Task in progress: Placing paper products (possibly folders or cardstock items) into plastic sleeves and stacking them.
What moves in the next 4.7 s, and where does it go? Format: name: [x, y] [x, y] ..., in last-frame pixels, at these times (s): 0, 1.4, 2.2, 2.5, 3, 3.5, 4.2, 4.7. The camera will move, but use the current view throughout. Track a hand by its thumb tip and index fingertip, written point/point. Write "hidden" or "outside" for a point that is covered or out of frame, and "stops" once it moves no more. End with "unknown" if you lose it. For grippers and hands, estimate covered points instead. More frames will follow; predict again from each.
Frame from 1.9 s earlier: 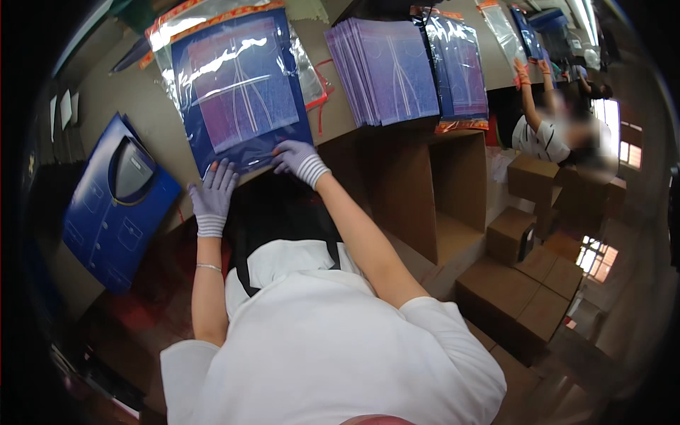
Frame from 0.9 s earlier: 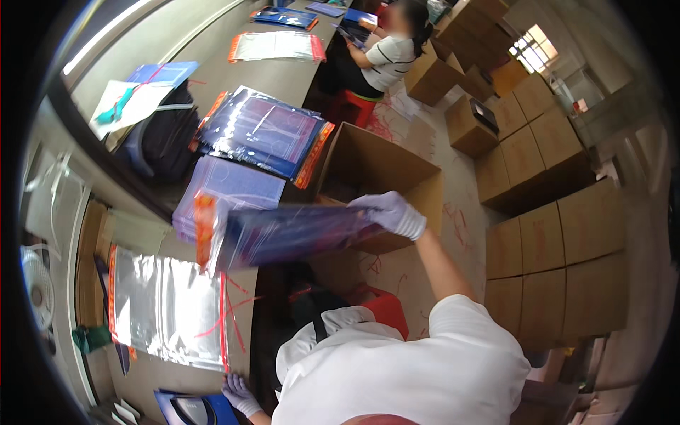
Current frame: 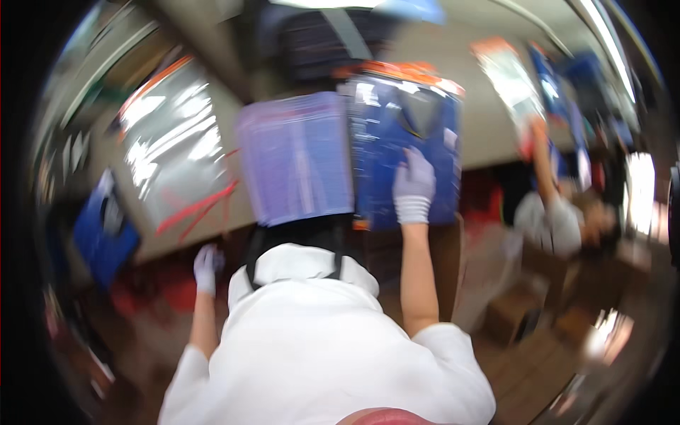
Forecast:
blue paper shirt: [106, 232] [137, 239] [171, 217] [238, 213] [313, 264] [276, 244] [306, 253] [247, 241]
clear plastic sleeve with orange header: [175, 147] [175, 147] [175, 147] [179, 150] [184, 154] [177, 164] [191, 154] [174, 157]
left hand: [211, 250]/[212, 251] [109, 189]/[122, 189] [67, 250]/[68, 240] [117, 199]/[130, 196] [190, 202]/[191, 199] [182, 214]/[183, 204] [187, 197]/[190, 196] [142, 177]/[143, 174]
right hand: [401, 165]/[402, 153] [206, 243]/[210, 206] [232, 236]/[230, 215] [270, 290]/[275, 283] [301, 342]/[322, 338] [288, 315]/[296, 311] [302, 325]/[320, 319] [261, 313]/[271, 306]

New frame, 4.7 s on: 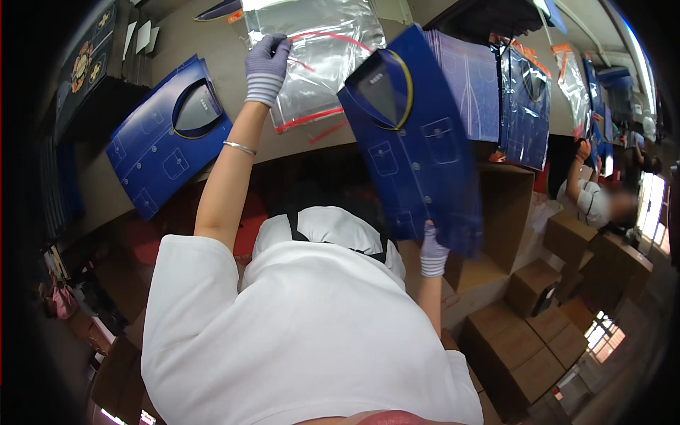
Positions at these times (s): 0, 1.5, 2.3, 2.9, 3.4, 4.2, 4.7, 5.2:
blue paper shirt: [414, 147] [402, 140] [408, 144] [417, 143] [411, 137] [358, 109] [346, 110] [346, 116]
clear plastic sleeve with orange header: [317, 48] [314, 35] [310, 35] [322, 40] [322, 40] [305, 29] [316, 36] [344, 106]
left hand: [293, 47]/[292, 45] [283, 94]/[277, 92] [306, 94]/[303, 91] [326, 95]/[320, 89] [305, 97]/[300, 94] [286, 72]/[290, 72] [285, 81]/[279, 81] [302, 185]/[301, 186]
right hand: [433, 221]/[439, 214] [426, 205]/[427, 200] [438, 196]/[442, 202] [451, 191]/[455, 195] [441, 192]/[443, 184] [402, 62]/[401, 67] [400, 64]/[399, 63] [401, 173]/[400, 171]

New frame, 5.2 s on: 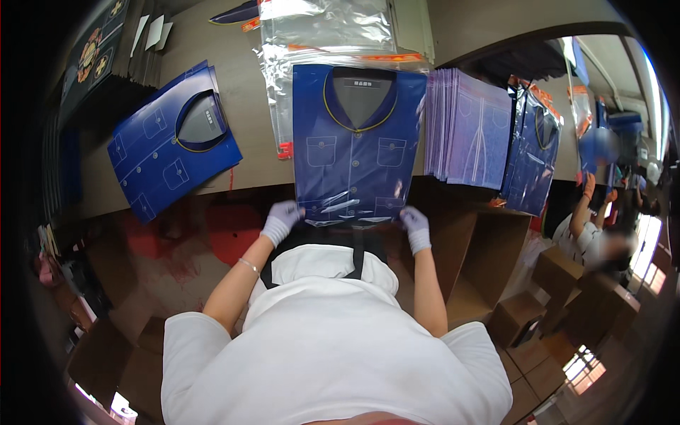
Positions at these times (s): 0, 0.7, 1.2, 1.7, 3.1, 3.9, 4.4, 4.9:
blue paper shirt: [355, 147] [360, 113] [356, 95] [369, 89] [355, 112] [336, 107] [352, 84] [367, 161]
clear plastic sleeve with orange header: [355, 138] [360, 113] [356, 90] [368, 85] [355, 112] [336, 107] [352, 84] [364, 154]
purple paper trousers: [480, 130] [480, 130] [479, 142] [407, 212] [358, 98] [343, 94] [365, 78] [464, 146]
left hand: [302, 212]/[301, 211] [328, 238]/[331, 236] [362, 160]/[364, 153] [381, 142]/[380, 139] [291, 181]/[303, 186] [277, 165]/[306, 166] [235, 150]/[257, 141] [399, 194]/[429, 179]
right hand: [402, 211]/[401, 208] [368, 209]/[365, 186] [461, 183]/[449, 189] [390, 268]/[387, 266] [306, 196]/[304, 187] [381, 233]/[379, 226] [379, 132]/[389, 130] [436, 247]/[438, 235]

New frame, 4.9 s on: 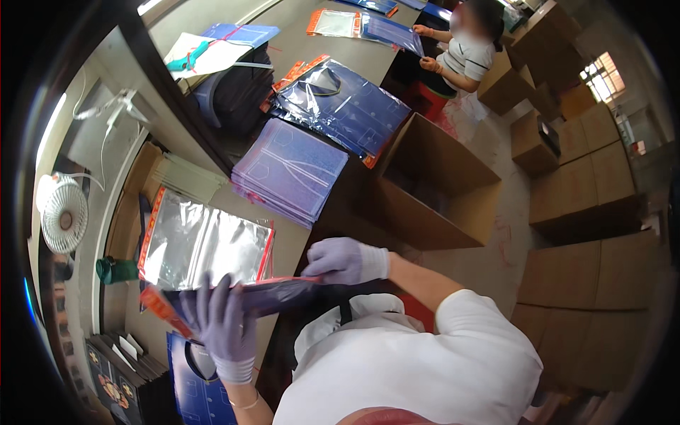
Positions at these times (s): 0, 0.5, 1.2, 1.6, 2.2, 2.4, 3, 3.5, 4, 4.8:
blue paper shirt: [244, 300] [396, 131] [323, 121] [333, 104] stops
clear plastic sleeve with orange header: [239, 300] [396, 131] [323, 121] [333, 104] stops
purple paper trousers: [284, 195] [390, 131] [321, 108] [330, 96] stops
blue paper shirt: [197, 388] [197, 388] [197, 388] [197, 388] [207, 393] [181, 358] [298, 221] [313, 251] [315, 265] [293, 286]
clear plastic sleeve with orange header: [204, 244] [204, 244] [204, 244] [204, 244] [204, 244] [204, 244] [212, 265] [209, 269] [206, 264] [202, 265]
left hand: [243, 311]/[235, 293] [345, 119]/[342, 113] [311, 163]/[309, 159] [243, 341]/[227, 340] [209, 350]/[204, 354] [150, 369]/[148, 362] [246, 289]/[246, 286] [236, 281]/[239, 281] [205, 290]/[202, 289] [229, 318]/[224, 316]
right hand: [323, 280]/[309, 277] [478, 88]/[475, 90] [350, 86]/[356, 83] [292, 178]/[287, 178] [293, 313]/[289, 310] [287, 331]/[261, 316] [365, 237]/[367, 221] [376, 284]/[375, 267] [403, 252]/[399, 241] [366, 274]/[362, 263]

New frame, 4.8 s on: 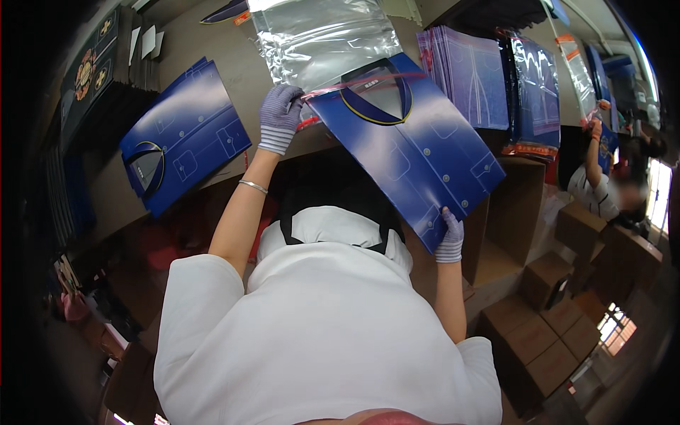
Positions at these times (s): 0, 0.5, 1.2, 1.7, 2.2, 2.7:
blue paper shirt: [409, 149] [401, 149] [396, 148] [392, 147] [388, 132] [362, 127]
left hand: [300, 100]/[299, 93] [292, 101]/[289, 97] [289, 99]/[288, 95] [287, 97]/[284, 92] [301, 111]/[301, 105] [304, 89]/[301, 93]
right hand: [446, 209]/[445, 198] [432, 212]/[430, 205] [424, 212]/[420, 210] [422, 209]/[417, 210] [410, 194]/[404, 191] [415, 132]/[413, 134]

